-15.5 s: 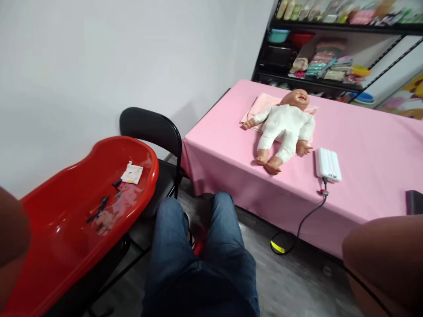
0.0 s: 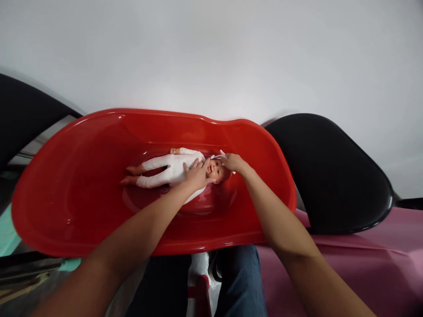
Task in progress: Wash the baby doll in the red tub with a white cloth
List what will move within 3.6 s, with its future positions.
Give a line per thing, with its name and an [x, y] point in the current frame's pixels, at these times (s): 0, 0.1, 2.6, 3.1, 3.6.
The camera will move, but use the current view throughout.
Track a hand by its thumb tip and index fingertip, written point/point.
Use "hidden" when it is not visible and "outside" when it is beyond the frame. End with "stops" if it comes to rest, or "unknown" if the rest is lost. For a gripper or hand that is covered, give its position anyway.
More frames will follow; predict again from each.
white washcloth: [221, 158] hidden [225, 158] [207, 160] [230, 164]

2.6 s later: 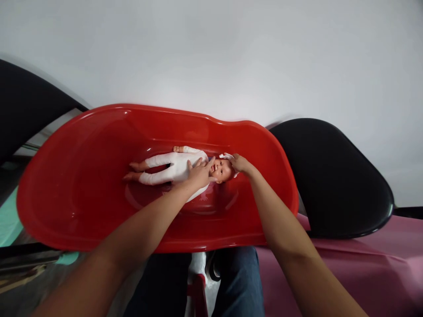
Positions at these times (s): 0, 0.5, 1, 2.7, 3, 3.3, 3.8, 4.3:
white washcloth: [227, 158] [210, 160] [233, 165] [220, 195] [250, 174] [237, 161] [210, 160] [208, 166]
left hand: [216, 178]/[213, 157] [215, 178]/[211, 162] [215, 178]/[210, 160] [211, 176]/[209, 162] [213, 177]/[210, 162] [213, 176]/[210, 162] [212, 178]/[209, 161] [209, 177]/[200, 154]
right hand: [230, 157]/[230, 159] [214, 160]/[211, 158] [227, 155]/[227, 161] [224, 193]/[221, 191] [253, 170]/[251, 171] [235, 157]/[234, 159] [209, 163]/[209, 159] [203, 169]/[207, 168]

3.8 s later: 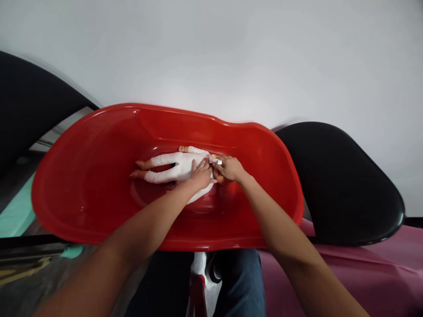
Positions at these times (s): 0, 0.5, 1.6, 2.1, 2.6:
white washcloth: [215, 161] [213, 166] [242, 173] [232, 184] [222, 186]
left hand: [216, 179]/[213, 162] [213, 178]/[204, 154] [217, 181]/[216, 160] stops
right hand: [214, 164]/[213, 160] [208, 170]/[211, 169] [234, 165]/[230, 172] [229, 189]/[224, 185] [219, 185]/[218, 191]

